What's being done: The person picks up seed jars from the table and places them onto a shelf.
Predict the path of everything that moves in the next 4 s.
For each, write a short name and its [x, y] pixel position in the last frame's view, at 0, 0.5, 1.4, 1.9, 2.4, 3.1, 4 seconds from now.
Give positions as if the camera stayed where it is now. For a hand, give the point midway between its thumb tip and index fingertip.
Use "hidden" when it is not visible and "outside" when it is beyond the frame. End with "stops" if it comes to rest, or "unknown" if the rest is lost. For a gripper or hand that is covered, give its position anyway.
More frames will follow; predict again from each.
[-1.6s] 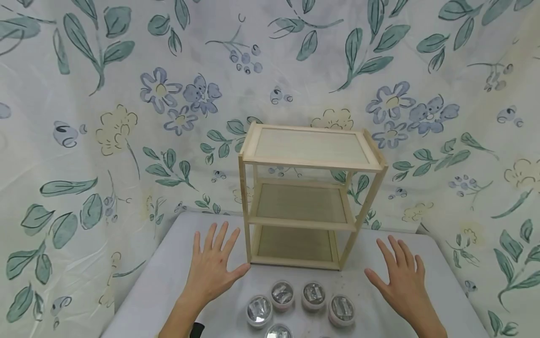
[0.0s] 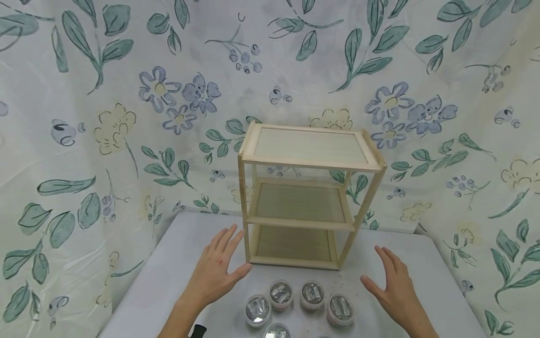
left hand: [235, 245] [239, 246] [245, 250] [249, 253] [252, 256] [254, 259] [257, 259]
right hand: [353, 258] [351, 261] [338, 280] [334, 285] [329, 295] [319, 303] [323, 298]

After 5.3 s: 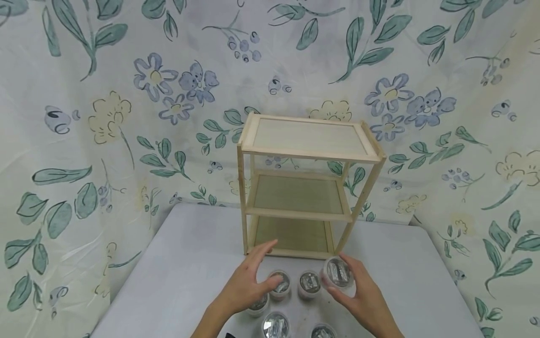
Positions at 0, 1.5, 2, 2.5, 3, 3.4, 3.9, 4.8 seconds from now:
clear seed jar with red label: [337, 275] [313, 270] [310, 274] [310, 273] [311, 273] [310, 271] [309, 253] [327, 186]
left hand: [267, 256] [290, 272] [292, 274] [293, 275] [294, 274] [293, 272] [292, 254] [307, 194]
right hand: [319, 268] [296, 264] [292, 267] [293, 270] [301, 268] [309, 271] [315, 274] [322, 282]

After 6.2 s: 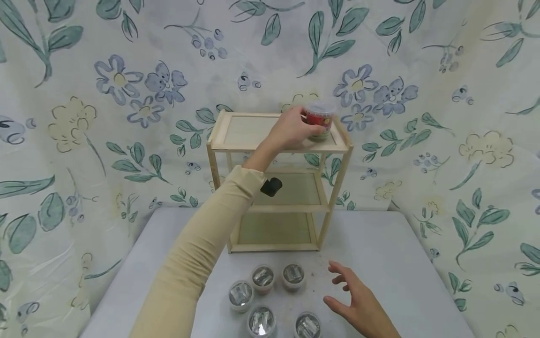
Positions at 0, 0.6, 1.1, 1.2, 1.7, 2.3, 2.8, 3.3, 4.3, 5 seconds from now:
left hand: [303, 125] [305, 128] [304, 128] [302, 127] [292, 122] [294, 134] [290, 176] [274, 215] [246, 263] [243, 281]
right hand: [311, 277] [309, 280] [308, 281] [307, 280] [305, 278] [309, 270] [317, 261] [318, 258] [309, 267] [299, 269]

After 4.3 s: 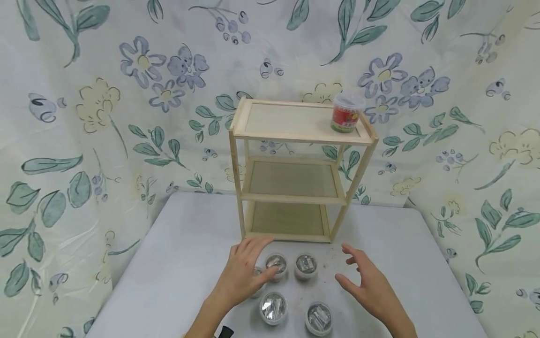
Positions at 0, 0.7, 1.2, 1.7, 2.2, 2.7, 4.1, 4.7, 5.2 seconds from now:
clear seed jar with red label: [305, 267] [305, 267] [305, 267] [306, 268] [306, 268] [307, 268] [325, 251] [324, 245] [318, 257]
left hand: [262, 252] [259, 269] [257, 270] [255, 273] [254, 274] [254, 274] [260, 273] [268, 261] [289, 255]
right hand: [324, 259] [313, 260] [304, 263] [294, 265] [293, 265] [295, 265] [313, 250] [312, 244] [306, 252]

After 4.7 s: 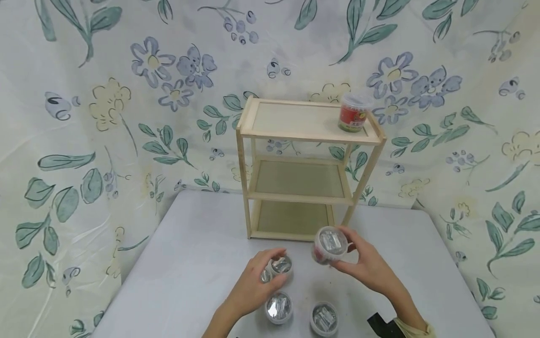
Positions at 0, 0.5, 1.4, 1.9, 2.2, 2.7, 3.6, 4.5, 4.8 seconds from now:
clear seed jar with red label: [330, 245] [323, 256] [320, 260] [311, 251] [303, 245] [292, 233] [272, 172] [270, 96] [274, 98]
left hand: [273, 260] [294, 254] [302, 262] [294, 255] [288, 248] [277, 235] [257, 180] [256, 103] [257, 107]
right hand: [317, 244] [312, 252] [307, 255] [315, 253] [322, 256] [328, 261] [334, 263] [341, 264] [340, 264]

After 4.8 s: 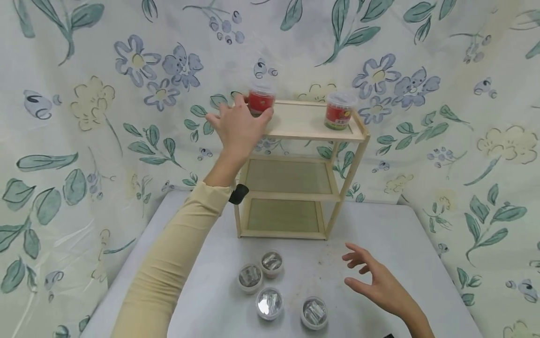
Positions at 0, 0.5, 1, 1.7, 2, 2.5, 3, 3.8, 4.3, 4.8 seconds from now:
clear seed jar with silver top: [314, 313] [314, 313] [314, 313] [314, 313] [314, 313] [314, 313] [314, 313] [316, 312] [315, 312] [326, 296]
left hand: [245, 106] [245, 112] [245, 112] [234, 127] [227, 150] [240, 226] [260, 273] [266, 287] [265, 285] [264, 281]
right hand: [329, 259] [330, 259] [332, 256] [353, 242] [354, 242] [343, 261] [313, 296] [304, 307] [302, 307] [313, 293]

